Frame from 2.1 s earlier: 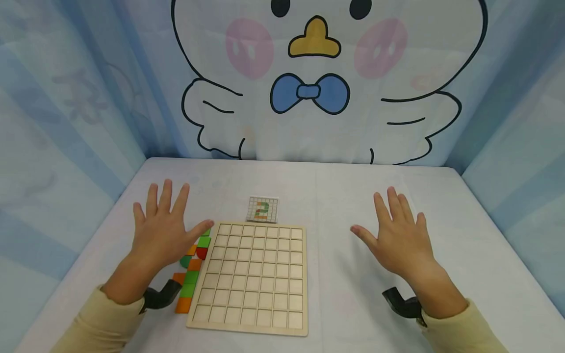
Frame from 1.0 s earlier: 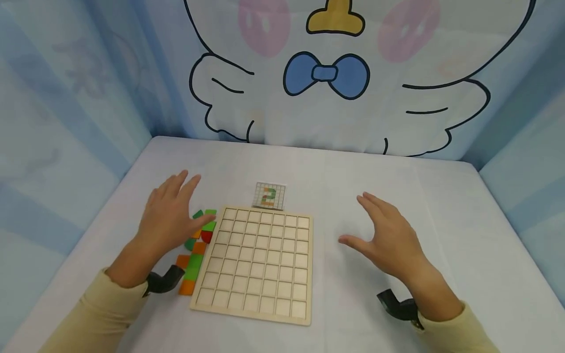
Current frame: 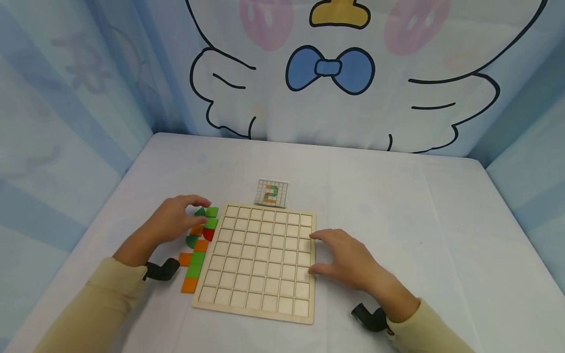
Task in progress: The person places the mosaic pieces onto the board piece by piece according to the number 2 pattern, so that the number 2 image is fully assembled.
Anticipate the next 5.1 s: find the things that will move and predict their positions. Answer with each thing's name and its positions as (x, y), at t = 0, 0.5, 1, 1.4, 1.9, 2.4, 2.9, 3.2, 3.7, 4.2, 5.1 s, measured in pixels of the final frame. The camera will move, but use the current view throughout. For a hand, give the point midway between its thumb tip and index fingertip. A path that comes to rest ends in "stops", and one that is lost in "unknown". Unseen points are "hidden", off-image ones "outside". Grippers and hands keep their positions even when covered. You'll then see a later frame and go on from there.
light green square tile: (212, 212) (212, 212) (212, 212) (211, 212) (212, 210) (212, 207) (232, 212) (240, 218) (251, 223) stops
left hand: (212, 212) (213, 209) (213, 210) (213, 209) (214, 208) (215, 207) (232, 212) (241, 216) (252, 220) (254, 221) (250, 216)

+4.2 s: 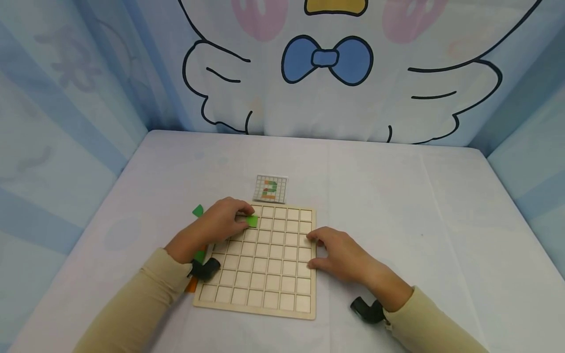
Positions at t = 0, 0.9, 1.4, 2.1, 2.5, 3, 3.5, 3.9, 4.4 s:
light green square tile: (210, 222) (210, 222) (210, 222) (211, 221) (211, 220) (211, 219) (209, 213) (228, 214) (251, 220)
left hand: (253, 218) (248, 213) (220, 211) (212, 217) (213, 218) (213, 217) (212, 214) (229, 214) (251, 217)

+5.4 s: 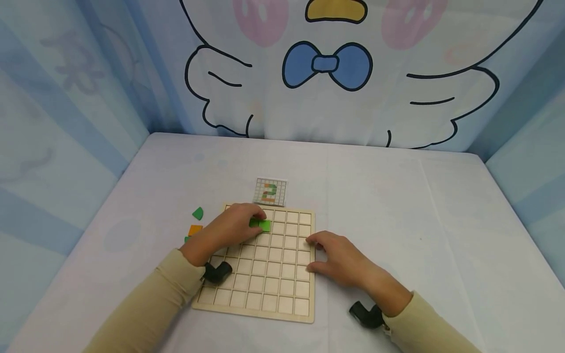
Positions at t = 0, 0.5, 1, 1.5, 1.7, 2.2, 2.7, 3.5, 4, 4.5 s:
dark green quarter-circle tile: (198, 213) (198, 213) (198, 213) (198, 213) (198, 213) (199, 215) (201, 216) (230, 209) (251, 216) (266, 224)
left hand: (266, 224) (267, 225) (260, 222) (223, 212) (211, 211) (205, 213) (204, 215) (231, 208) (253, 214) (269, 221)

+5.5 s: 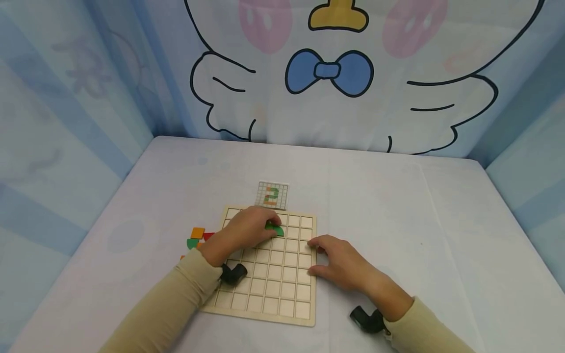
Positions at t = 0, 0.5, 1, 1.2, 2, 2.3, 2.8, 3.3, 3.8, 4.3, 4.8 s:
orange square tile: (197, 232) (197, 232) (197, 232) (197, 232) (197, 232) (197, 232) (197, 232) (198, 232) (198, 231) (198, 227) (220, 225)
left hand: (281, 229) (283, 228) (283, 230) (282, 229) (231, 218) (213, 219) (205, 228) (202, 229) (202, 229) (203, 227) (224, 225)

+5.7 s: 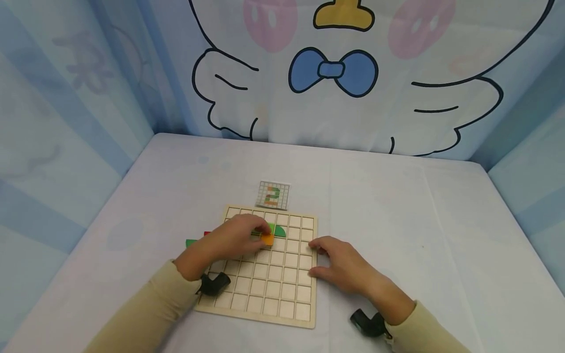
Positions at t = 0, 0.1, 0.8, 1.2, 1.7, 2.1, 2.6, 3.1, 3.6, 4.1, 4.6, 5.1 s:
orange square tile: (267, 239) (269, 240) (277, 243) stops
left hand: (271, 240) (273, 240) (280, 241) (280, 241) (281, 242) (280, 242) (268, 238) (229, 229) (218, 231) (217, 234) (213, 234) (211, 232)

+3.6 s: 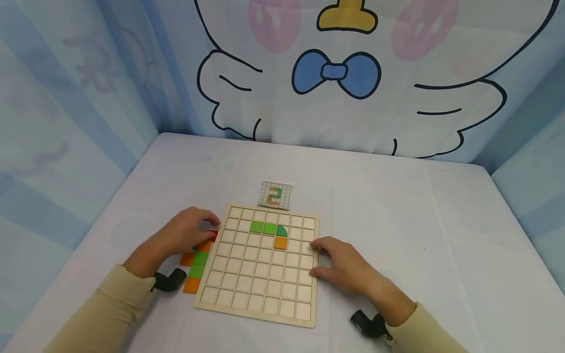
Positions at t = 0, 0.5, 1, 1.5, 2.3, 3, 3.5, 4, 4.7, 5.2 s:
red quarter-circle tile: (214, 235) (212, 235) (211, 233) (212, 230) (216, 227) (239, 238) (260, 245) (274, 255) (278, 256) (279, 256)
left hand: (220, 230) (219, 233) (215, 233) (213, 231) (217, 228) (240, 239) (261, 246) (273, 255) (278, 256) (279, 257)

